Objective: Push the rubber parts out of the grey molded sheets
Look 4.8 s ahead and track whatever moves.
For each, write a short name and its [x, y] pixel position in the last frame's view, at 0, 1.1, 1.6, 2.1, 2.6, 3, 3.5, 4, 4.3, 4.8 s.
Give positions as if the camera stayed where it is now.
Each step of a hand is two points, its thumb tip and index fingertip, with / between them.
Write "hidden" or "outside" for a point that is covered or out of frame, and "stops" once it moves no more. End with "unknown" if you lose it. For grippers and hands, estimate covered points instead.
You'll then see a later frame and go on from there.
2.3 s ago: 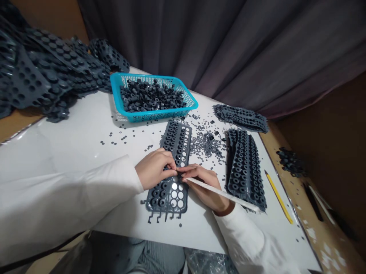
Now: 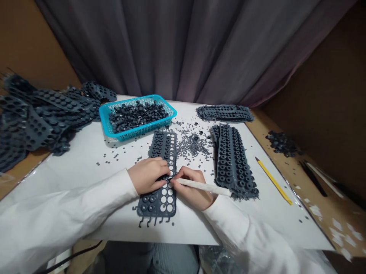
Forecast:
white stick tool: [202, 186] [197, 206] [204, 188] [199, 186] [198, 190] [200, 178] [198, 179] [197, 171] [196, 172] [196, 174]
left hand: [166, 181]/[169, 178] [159, 161]/[159, 160] [162, 184]/[164, 180] [165, 175]/[167, 172] [163, 159]/[162, 162] [160, 155]/[161, 153] [168, 166]/[166, 170] [163, 155]/[167, 154] [167, 163]/[169, 162] [168, 160]/[168, 161]
right hand: [174, 180]/[177, 184] [174, 186]/[178, 191] [177, 178]/[179, 178] [175, 177]/[176, 179] [176, 177]/[177, 182] [176, 171]/[176, 170] [175, 171]/[176, 174] [176, 164]/[176, 165] [176, 164]/[176, 167] [175, 165]/[176, 168]

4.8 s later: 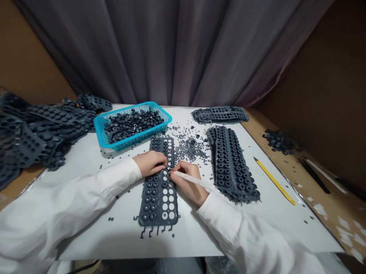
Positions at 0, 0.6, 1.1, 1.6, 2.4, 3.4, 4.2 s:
white stick tool: [194, 180] [195, 180] [193, 181] [195, 182] [181, 190] [300, 128] [195, 166]
handful of small dark rubber parts: hidden hidden hidden [156, 164] [120, 124] hidden hidden
left hand: [165, 167]/[165, 168] [165, 170]/[169, 168] [163, 157]/[162, 158] [160, 160]/[164, 160] [129, 124]/[128, 117] [161, 162]/[162, 160] [165, 164]/[167, 164]
right hand: [172, 173]/[173, 175] [173, 173]/[173, 174] [174, 173]/[173, 175] [173, 173]/[173, 175] [178, 169]/[183, 169] [245, 125]/[233, 126] [175, 163]/[178, 168]

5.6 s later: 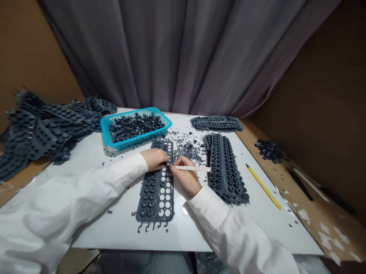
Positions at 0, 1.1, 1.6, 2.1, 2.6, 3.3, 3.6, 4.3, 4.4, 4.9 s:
left hand: [164, 166]/[166, 166] [164, 166]/[167, 165] [167, 164]/[165, 168] [156, 147]/[159, 149] [165, 162]/[167, 161] stops

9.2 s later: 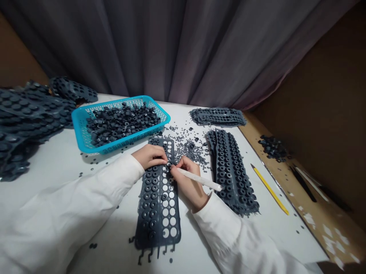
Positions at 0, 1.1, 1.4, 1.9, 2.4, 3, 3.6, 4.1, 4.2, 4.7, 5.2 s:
white stick tool: [197, 178] [197, 178] [197, 178] [197, 179] [197, 179] [200, 168] [193, 171] [197, 164] [197, 163] [191, 163] [191, 162]
left hand: [168, 162]/[166, 164] [167, 160]/[166, 163] [167, 159]/[166, 162] [167, 158]/[165, 161] [168, 157]/[170, 158] [160, 148]/[161, 148] [166, 157]/[164, 161] [161, 145]/[165, 143] [162, 144]/[167, 144] [168, 152]/[166, 154] [166, 147]/[166, 146]
right hand: [173, 166]/[178, 172] [174, 167]/[178, 172] [174, 167]/[178, 172] [173, 167]/[178, 172] [174, 167]/[179, 172] [177, 158]/[179, 163] [174, 161]/[178, 167] [178, 154]/[180, 158] stops

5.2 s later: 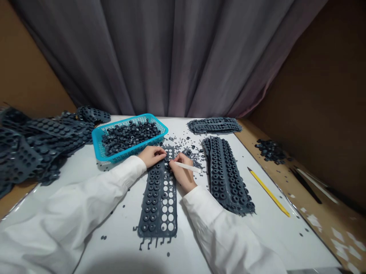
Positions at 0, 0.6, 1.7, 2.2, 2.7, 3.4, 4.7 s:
white stick tool: [187, 167] [187, 158] [193, 161] [188, 163] [185, 164] [186, 165] [187, 161]
left hand: [165, 155]/[166, 154] [163, 156]/[168, 157] [163, 164]/[165, 161] [161, 164]/[165, 163] [164, 161]/[164, 164] [161, 159]/[162, 159] [165, 157]/[165, 161]
right hand: [173, 161]/[175, 165] [173, 154]/[177, 157] [175, 157]/[178, 159] [170, 161]/[173, 163] [170, 163]/[173, 164] [171, 163]/[173, 165] [172, 159]/[174, 162]

